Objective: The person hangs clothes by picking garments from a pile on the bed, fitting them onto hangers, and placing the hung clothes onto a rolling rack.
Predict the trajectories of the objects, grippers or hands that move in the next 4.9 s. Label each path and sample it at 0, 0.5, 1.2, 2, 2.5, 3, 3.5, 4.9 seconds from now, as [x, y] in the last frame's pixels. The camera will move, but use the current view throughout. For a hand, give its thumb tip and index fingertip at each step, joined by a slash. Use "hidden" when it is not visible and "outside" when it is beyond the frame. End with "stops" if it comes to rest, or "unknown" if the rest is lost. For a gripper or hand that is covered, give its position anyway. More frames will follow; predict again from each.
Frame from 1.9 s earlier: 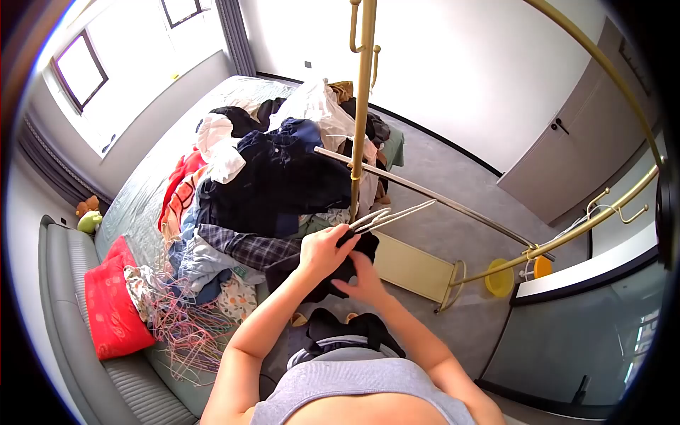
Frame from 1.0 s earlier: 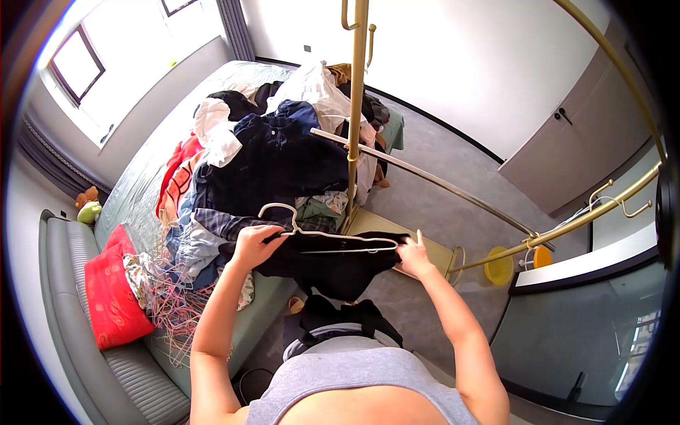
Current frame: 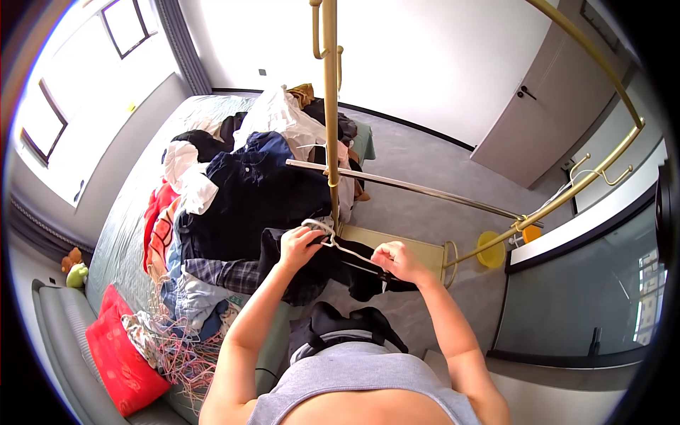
black shorts: [335, 266] [359, 261] [404, 257] [443, 240] [418, 235] stops
white wire hanger: [340, 253] [374, 225] [443, 227] [469, 217] [441, 243] [441, 243] [461, 227] [432, 282]
left hand: [323, 242]/[322, 232] [319, 213]/[324, 203] [412, 222]/[412, 204] [425, 229]/[422, 216] [291, 275]/[287, 267] [286, 267]/[284, 261] [389, 272]/[391, 267] [406, 255]/[407, 257]
right hand: [373, 259]/[376, 259] [410, 246]/[410, 249] [446, 246]/[441, 249] [464, 242]/[468, 236] [354, 244]/[349, 233] [343, 269]/[343, 261] [430, 267]/[452, 266] [425, 301]/[424, 302]

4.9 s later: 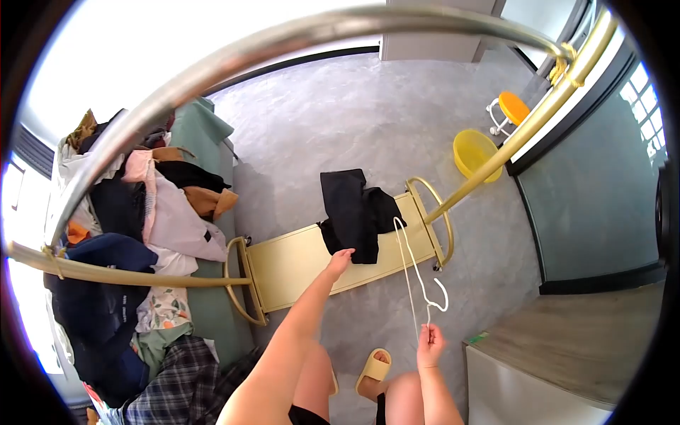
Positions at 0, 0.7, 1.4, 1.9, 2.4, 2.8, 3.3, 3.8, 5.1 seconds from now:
black shorts: [356, 215] outside hidden hidden hidden hidden hidden hidden hidden
white wire hanger: [419, 289] [239, 356] hidden outside hidden hidden hidden hidden hidden
left hand: [351, 250]/[356, 250] outside unknown
right hand: [423, 330]/[423, 330] outside unknown

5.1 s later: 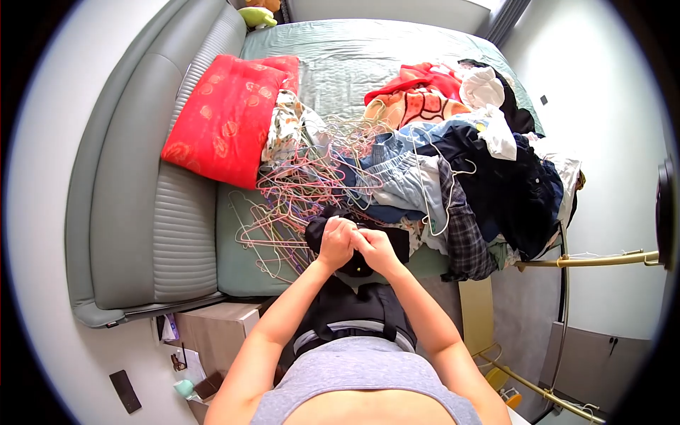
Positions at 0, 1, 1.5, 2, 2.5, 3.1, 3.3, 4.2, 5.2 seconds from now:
black shorts: [359, 244] [357, 226] [359, 232] [366, 238] [354, 238] [311, 208] [317, 209] stops
white wire hanger: [436, 183] [436, 183] [436, 183] [436, 183] [436, 183] [436, 183] [438, 173] [465, 170] [480, 190]
light blue denim shorts: [404, 181] [404, 181] [404, 181] [404, 181] [404, 181] [404, 181] [404, 181] [404, 181] [432, 135]
left hand: [356, 234]/[355, 231] [344, 226]/[342, 225] [369, 243]/[365, 244] [363, 255]/[350, 249] [295, 216]/[298, 210] [291, 184]/[290, 167] [329, 203]/[330, 194] [400, 186]/[398, 181] [442, 158]/[448, 141]
right hand: [352, 234]/[354, 243] [390, 254]/[401, 265] [372, 247]/[375, 262] [435, 218]/[438, 236] [452, 237]/[451, 250] [411, 222]/[416, 218] [427, 213]/[442, 210] [459, 221]/[459, 218] [473, 194]/[457, 194]

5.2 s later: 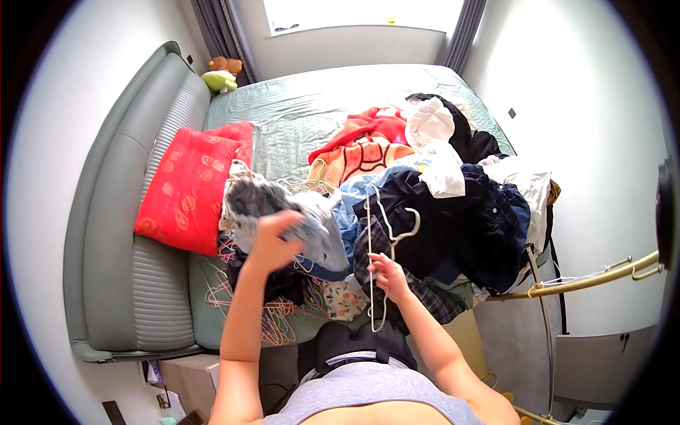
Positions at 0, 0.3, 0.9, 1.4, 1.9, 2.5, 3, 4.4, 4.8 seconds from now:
white wire hanger: [381, 253] [337, 285] [406, 347] [485, 389] outside [506, 423] [544, 403] [534, 403] [550, 398]
light blue denim shorts: [287, 221] [305, 284] [383, 325] [406, 349] [448, 351] [516, 373] [509, 369] [511, 403] [534, 393]
left hand: [301, 241]/[306, 223] [338, 316]/[343, 304] [355, 322]/[359, 297] [429, 334]/[435, 326] [496, 352]/[502, 338] [512, 406]/[521, 405] [542, 377]/[549, 373] [550, 338]/[546, 340] [558, 330]/[554, 329]
right hand: [383, 255]/[369, 256] [331, 277]/[327, 276] [408, 344]/[416, 327] [452, 398]/[450, 403] outside [513, 418]/[511, 418] [510, 389]/[515, 387] [527, 405]/[526, 404] [549, 390]/[561, 385]

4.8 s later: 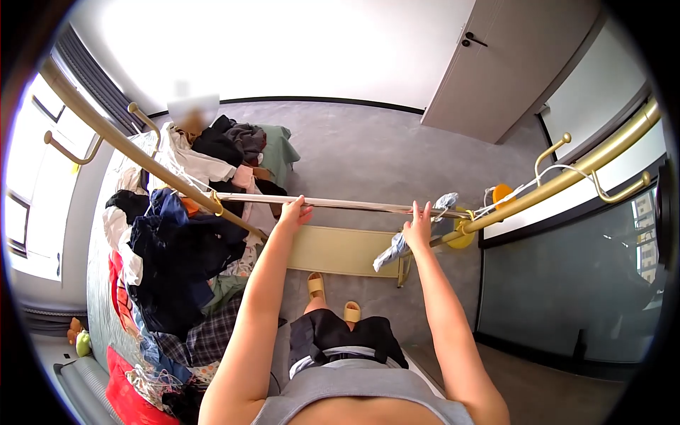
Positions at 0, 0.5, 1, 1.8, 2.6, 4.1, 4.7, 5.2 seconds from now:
white wire hanger: [433, 218] [424, 200] [420, 230] stops
light blue denim shorts: [409, 236] [391, 217] [387, 243] stops
dark plaid pants: [207, 331] [207, 331] [207, 331] [198, 342] [177, 364] [155, 405] [172, 417] [175, 415]
left hand: [303, 196]/[302, 199] [297, 182]/[299, 189] [252, 319]/[256, 317] [199, 352]/[205, 352] [167, 375]/[161, 374] [147, 408]/[143, 407] outside outside/[172, 424]
right hand: [408, 223]/[416, 200] [400, 216]/[410, 190] [295, 277]/[285, 261] [235, 356]/[232, 346] [145, 337]/[144, 351] [131, 398]/[133, 400] [164, 375]/[163, 371] [149, 378]/[152, 376]

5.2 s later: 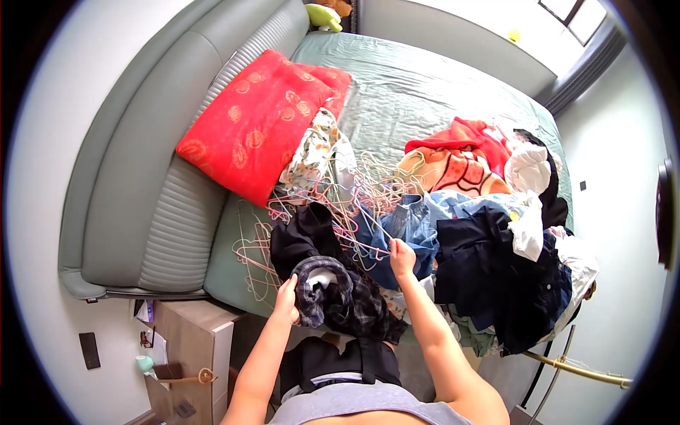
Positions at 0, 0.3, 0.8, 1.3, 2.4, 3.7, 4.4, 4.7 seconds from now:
dark plaid pants: [338, 295] [354, 293] [386, 315] [426, 331] [469, 379] [441, 355] [483, 421] outside
pink wire hanger: [364, 225] [411, 247] [475, 268] [474, 361] [491, 389] [486, 377] [495, 423] outside
left hand: [295, 274]/[304, 273] [328, 259]/[335, 261] [376, 268]/[382, 269] [442, 283]/[444, 284] [503, 371]/[502, 368] [468, 367]/[475, 362] [489, 409]/[496, 407] outside
right hand: [393, 240]/[393, 243] [446, 306]/[442, 304] [467, 295]/[463, 294] [494, 374]/[496, 370] [499, 387]/[502, 384] [468, 342]/[463, 337] outside outside

